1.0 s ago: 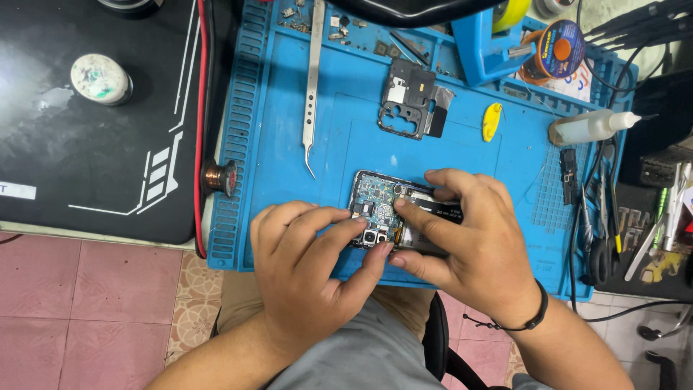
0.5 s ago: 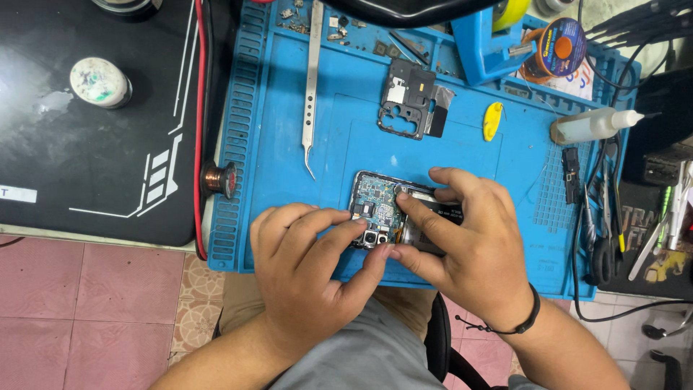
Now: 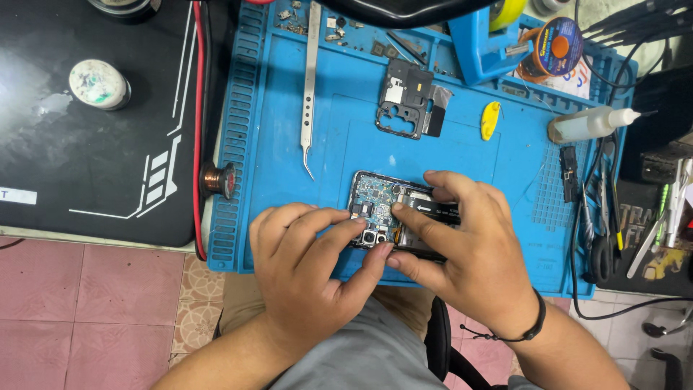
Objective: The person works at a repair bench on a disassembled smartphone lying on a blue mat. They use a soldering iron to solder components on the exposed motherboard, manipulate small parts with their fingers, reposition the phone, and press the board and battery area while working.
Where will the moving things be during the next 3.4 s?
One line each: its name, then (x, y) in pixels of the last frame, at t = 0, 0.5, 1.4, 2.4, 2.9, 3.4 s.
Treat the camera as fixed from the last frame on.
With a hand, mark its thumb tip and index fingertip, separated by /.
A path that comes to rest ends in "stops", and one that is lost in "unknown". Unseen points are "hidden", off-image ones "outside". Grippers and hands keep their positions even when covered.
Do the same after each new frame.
disassembled smartphone: (413, 214) (408, 218) (360, 184) (375, 193) (386, 207) (399, 218)
left hand: (380, 245)/(357, 226) (364, 243)/(345, 226) (362, 231)/(365, 193) (380, 266)/(380, 198) (372, 350)/(374, 283) (376, 256)/(370, 200)
right hand: (394, 266)/(399, 210) (429, 274)/(436, 174) (443, 263)/(441, 194) (418, 288)/(427, 199) (420, 268)/(428, 177) (435, 272)/(425, 179)

